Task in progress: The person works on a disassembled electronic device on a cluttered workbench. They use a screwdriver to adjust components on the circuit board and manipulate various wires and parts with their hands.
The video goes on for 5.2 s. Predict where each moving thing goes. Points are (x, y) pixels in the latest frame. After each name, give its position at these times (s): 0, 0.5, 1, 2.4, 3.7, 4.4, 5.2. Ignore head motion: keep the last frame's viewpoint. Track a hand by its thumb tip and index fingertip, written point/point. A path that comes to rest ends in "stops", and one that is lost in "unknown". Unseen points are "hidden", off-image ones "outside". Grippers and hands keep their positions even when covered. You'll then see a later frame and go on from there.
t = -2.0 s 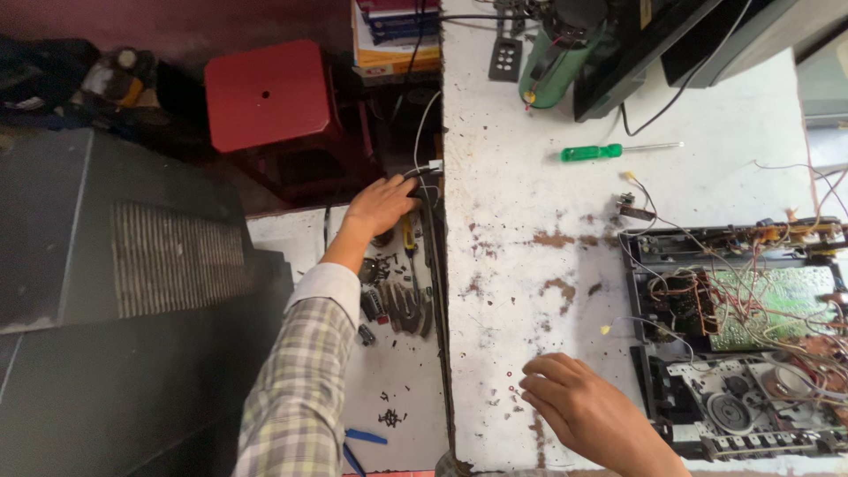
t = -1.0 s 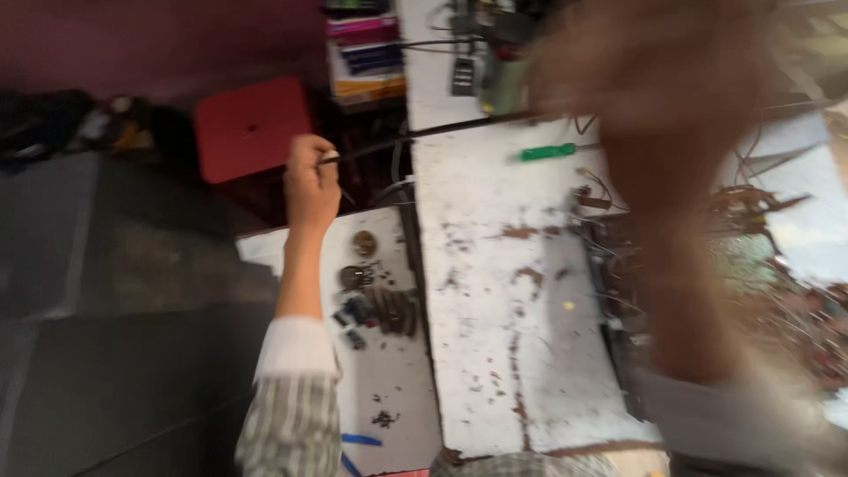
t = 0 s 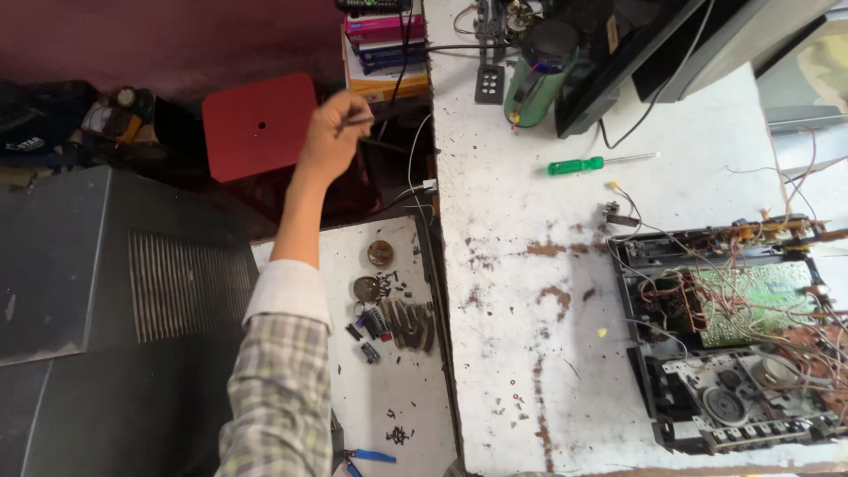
yellow soldering iron: hidden hidden hidden (388, 121) (439, 109) (543, 232) (537, 256)
left hand: (369, 118)/(366, 115) (342, 199)/(342, 192) (230, 154)/(194, 141) (265, 68)/(285, 80) (344, 189)/(346, 191) (443, 199)/(441, 194) (451, 200)/(455, 191)
right hand: (562, 78)/(585, 67) (524, 48)/(541, 49) (460, 43)/(475, 54) (367, 147)/(386, 156) (398, 137)/(406, 159) (525, 250)/(512, 263) (509, 263)/(505, 275)

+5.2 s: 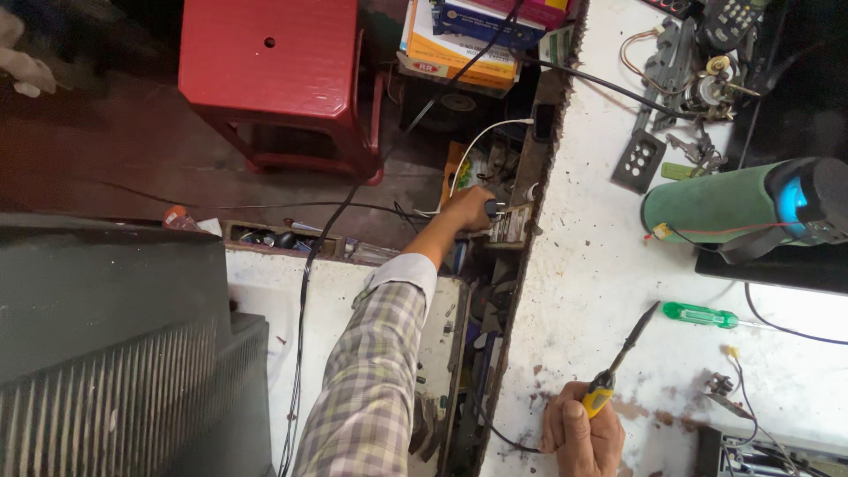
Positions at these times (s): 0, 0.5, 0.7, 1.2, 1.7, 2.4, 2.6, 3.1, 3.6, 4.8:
yellow soldering iron: (603, 387) (609, 399) (611, 406) (606, 400) (605, 403) (554, 417) (566, 409) (594, 413) (586, 411) hidden
small white plug with thin cord: hidden (461, 195) (412, 200) (348, 197) (348, 197) (348, 197) (348, 197) (348, 197) (348, 197) hidden
left hand: (485, 224)/(492, 213) (451, 214)/(463, 188) (471, 225)/(465, 198) (484, 240)/(480, 228) (486, 230)/(482, 223) (476, 229)/(477, 220) (478, 230)/(481, 218) (467, 227)/(468, 219) (471, 224)/(476, 217) outside
right hand: (576, 398)/(559, 400) (583, 412)/(565, 413) (585, 417)/(566, 418) (582, 413)/(565, 423) (575, 426)/(557, 431) (520, 418)/(520, 430) (538, 423)/(529, 426) (564, 420)/(545, 438) (552, 413)/(541, 422) unknown

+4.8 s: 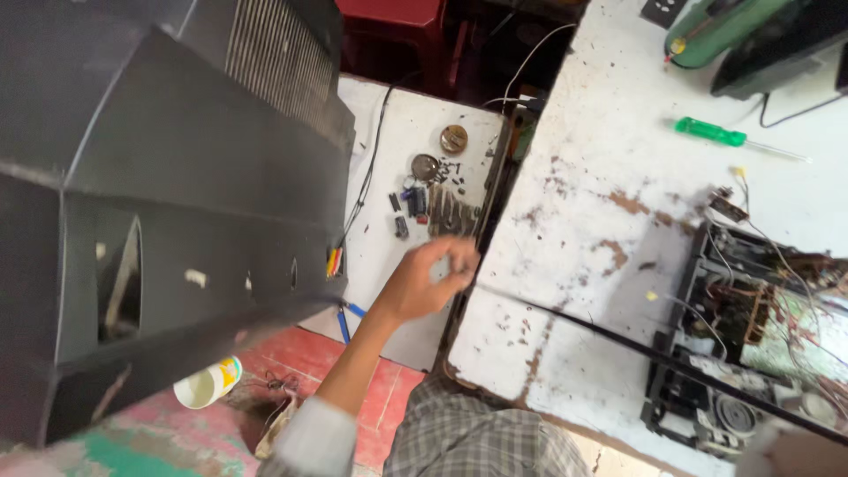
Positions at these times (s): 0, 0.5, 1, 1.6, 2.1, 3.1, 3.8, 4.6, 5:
yellow soldering iron: hidden (596, 336) (557, 385) (558, 367) (576, 312) (556, 317) (547, 328) stops
ridged brown soldering iron stand: (454, 216) (454, 216) (449, 223) (520, 200) (579, 228) (567, 243) stops
tape mechanism with brown circuit board: (768, 411) (768, 411) (768, 411) (768, 411) (768, 411) (768, 411) (768, 411) (797, 418) (796, 417)
left hand: (470, 281)/(463, 264) (383, 389)/(383, 385) (467, 231)/(424, 215) (530, 235)/(511, 192) (548, 255)/(582, 207) (542, 260)/(572, 195) outside (728, 419)/(698, 378) (728, 416)/(719, 381)
right hand: (811, 162)/(726, 199) (592, 371)/(565, 390) (550, 418)/(537, 431) (546, 397)/(540, 403) (565, 336)/(577, 331) (550, 341)/(578, 334) outside outside outside

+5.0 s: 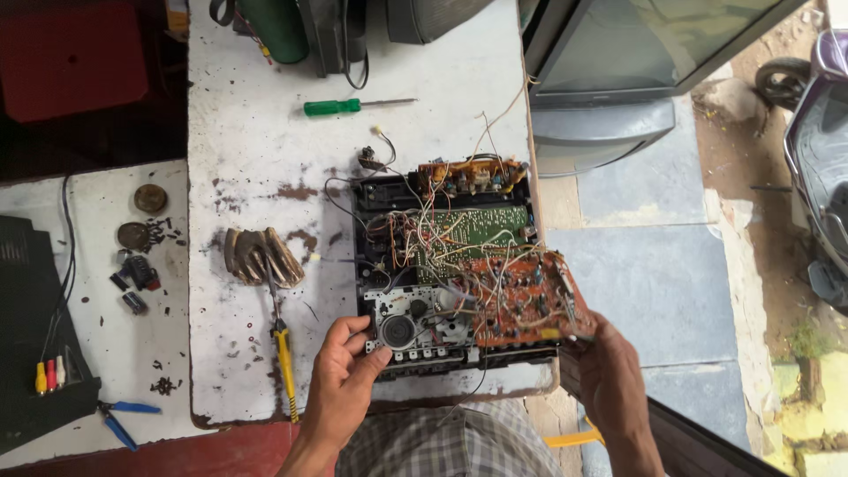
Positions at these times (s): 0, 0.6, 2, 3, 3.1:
open black cassette player chassis: (453, 269) (442, 290) (434, 308) stops
tape mechanism with brown circuit board: (470, 315) (457, 335) (457, 350) stops
left hand: (387, 351)/(377, 324) (375, 366)/(361, 344) outside (323, 450)/(311, 439) (327, 439)/(316, 427)
right hand: (607, 327)/(570, 311) (599, 273)/(602, 269) (447, 398)/(436, 404) (592, 393)/(570, 383) (577, 375)/(571, 356)

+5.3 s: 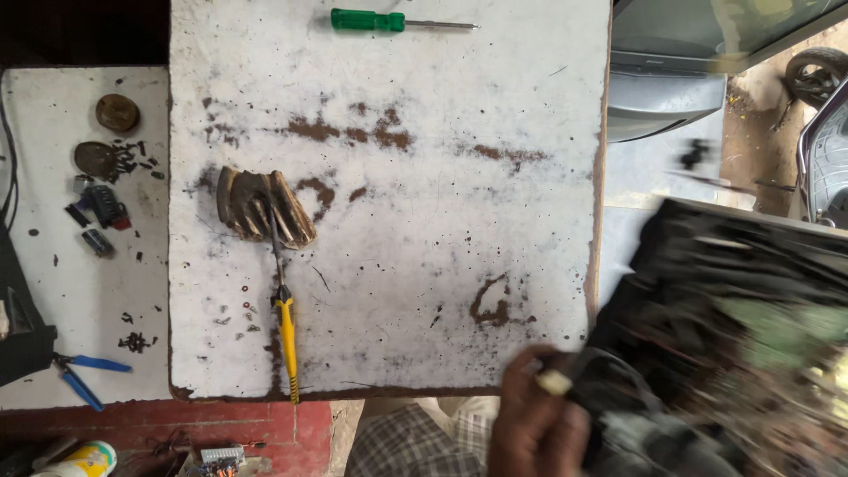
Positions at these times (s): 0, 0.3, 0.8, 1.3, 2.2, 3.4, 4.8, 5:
open black cassette player chassis: (735, 351) (505, 293) (487, 254) (493, 289) (493, 289) (487, 300) (491, 281) (488, 279)
tape mechanism with brown circuit board: (742, 437) (516, 365) (498, 314) (508, 343) (505, 333) (524, 319) (523, 301) (521, 302)
left hand: (570, 410)/(578, 374) (390, 331)/(411, 326) (363, 285)/(370, 269) (434, 384)/(417, 300) (431, 391)/(393, 280) (352, 312)/(418, 313) (408, 268)/(420, 261) (380, 269)/(385, 259)

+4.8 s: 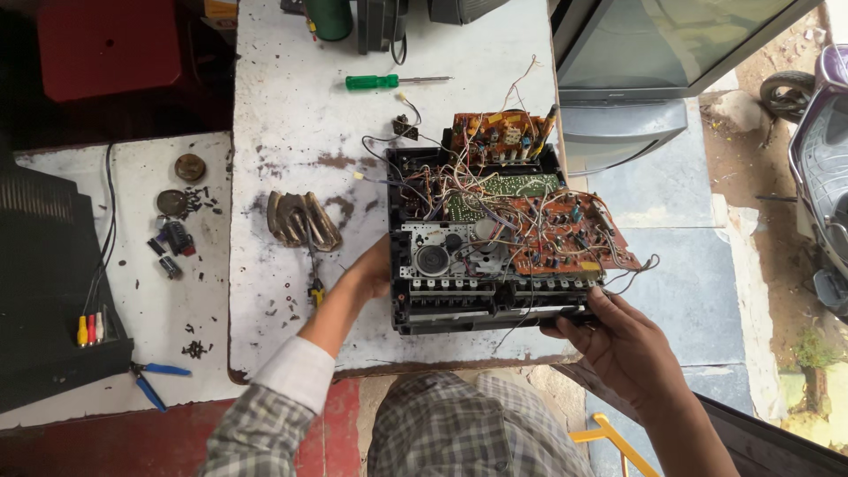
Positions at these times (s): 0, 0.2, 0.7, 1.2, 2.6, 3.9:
tape mechanism with brown circuit board: (510, 249) (508, 247) (504, 263) (495, 266) (495, 265) (499, 256)
white cassette tape: hidden hidden (381, 351) (297, 134) (327, 146) (327, 146)
left hand: (424, 240)/(433, 239) (403, 238)/(406, 236) (367, 328)/(362, 312) (295, 135)/(280, 118) (391, 251)/(405, 253) (440, 313)/(445, 219)
right hand: (601, 291)/(572, 293) (597, 289)/(567, 292) (584, 298)/(566, 291) (559, 301)/(564, 283) (571, 303)/(560, 291) (550, 300)/(560, 272)

